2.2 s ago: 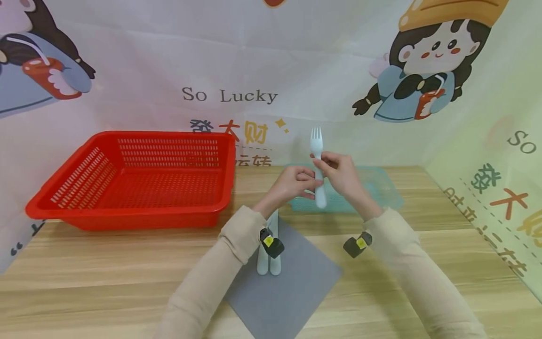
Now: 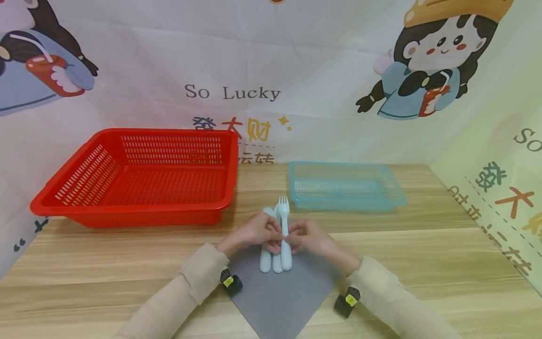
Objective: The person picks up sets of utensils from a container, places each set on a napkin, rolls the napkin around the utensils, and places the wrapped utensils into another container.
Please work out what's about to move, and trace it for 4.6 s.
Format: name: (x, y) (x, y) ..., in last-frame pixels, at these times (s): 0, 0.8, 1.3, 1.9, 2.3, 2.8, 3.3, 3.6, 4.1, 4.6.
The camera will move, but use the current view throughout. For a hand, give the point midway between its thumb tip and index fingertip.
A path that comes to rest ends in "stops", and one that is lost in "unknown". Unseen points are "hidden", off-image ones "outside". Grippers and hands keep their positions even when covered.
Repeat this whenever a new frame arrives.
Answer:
left hand: (277, 232) (274, 239) (276, 240) (276, 240) (275, 241) (275, 241) (271, 236) (258, 240) (240, 275) (237, 279)
right hand: (279, 232) (280, 230) (281, 233) (280, 238) (280, 240) (278, 239) (279, 239) (289, 249) (306, 274) (306, 275)

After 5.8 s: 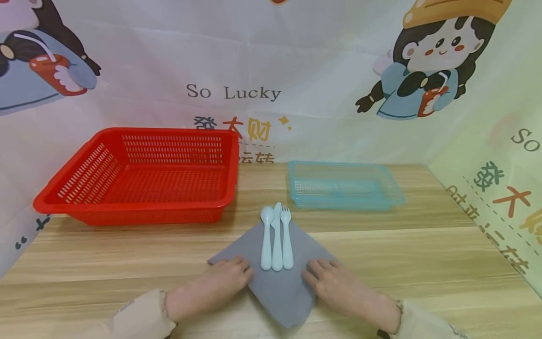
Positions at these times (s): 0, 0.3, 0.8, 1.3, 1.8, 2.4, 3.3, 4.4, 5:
gray cloth napkin: (278, 274) (278, 273) (278, 257) (278, 248) stops
left hand: (240, 270) (238, 270) (238, 260) (234, 251) (232, 248) (274, 271) (273, 274) unknown
right hand: (301, 275) (301, 275) (306, 265) (301, 251) (301, 246) (301, 246) (282, 261) (315, 275) (330, 273)

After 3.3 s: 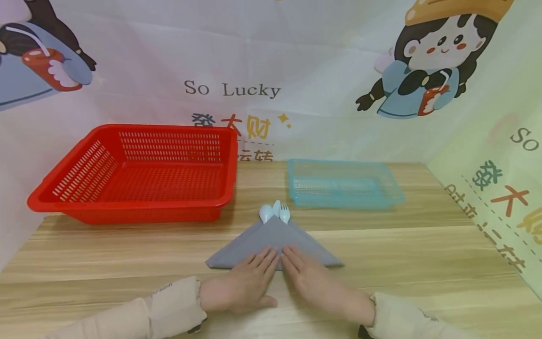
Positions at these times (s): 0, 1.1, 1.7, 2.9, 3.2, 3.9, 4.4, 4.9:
right hand: (280, 260) (314, 273) (329, 272) (272, 262) (272, 261) stops

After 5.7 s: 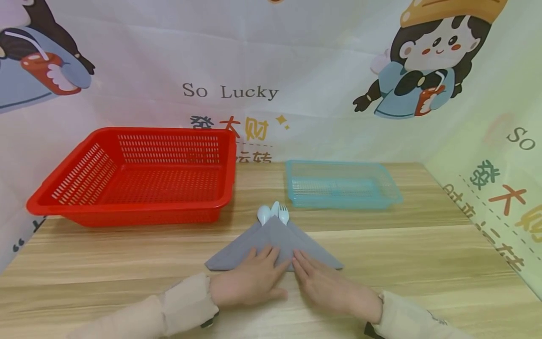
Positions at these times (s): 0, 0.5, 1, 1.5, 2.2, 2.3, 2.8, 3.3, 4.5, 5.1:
right hand: (290, 264) (288, 263) (286, 259) (287, 259) (292, 259) (291, 260) (291, 268) (305, 272) (302, 251) (304, 255)

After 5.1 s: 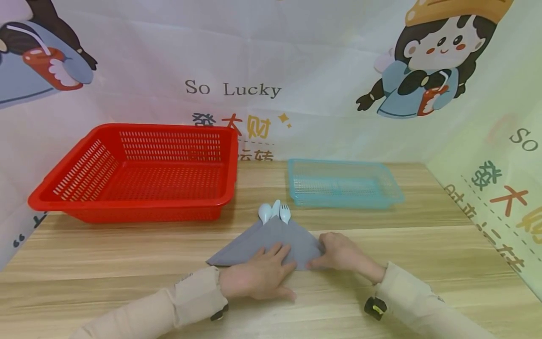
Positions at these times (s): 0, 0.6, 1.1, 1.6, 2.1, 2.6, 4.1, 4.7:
gray cloth napkin: (275, 238) (275, 239) (274, 239) (272, 240) (267, 239) (266, 236) (266, 252) (253, 239)
right hand: (305, 254) (302, 234) (301, 229) (304, 236) (295, 241) (283, 240) (264, 244) (262, 244)

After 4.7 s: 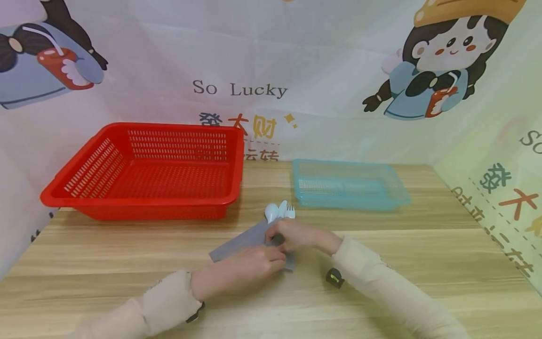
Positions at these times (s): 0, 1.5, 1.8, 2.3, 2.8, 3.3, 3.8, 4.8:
gray cloth napkin: (257, 239) (268, 235) (268, 235) (268, 236) (267, 239) stops
left hand: (273, 260) (267, 253) (268, 252) (266, 254) (266, 256) (265, 259) (264, 260) (254, 258)
right hand: (266, 244) (284, 252) (289, 260) (294, 258) (294, 263) (293, 262) (275, 261) (275, 257)

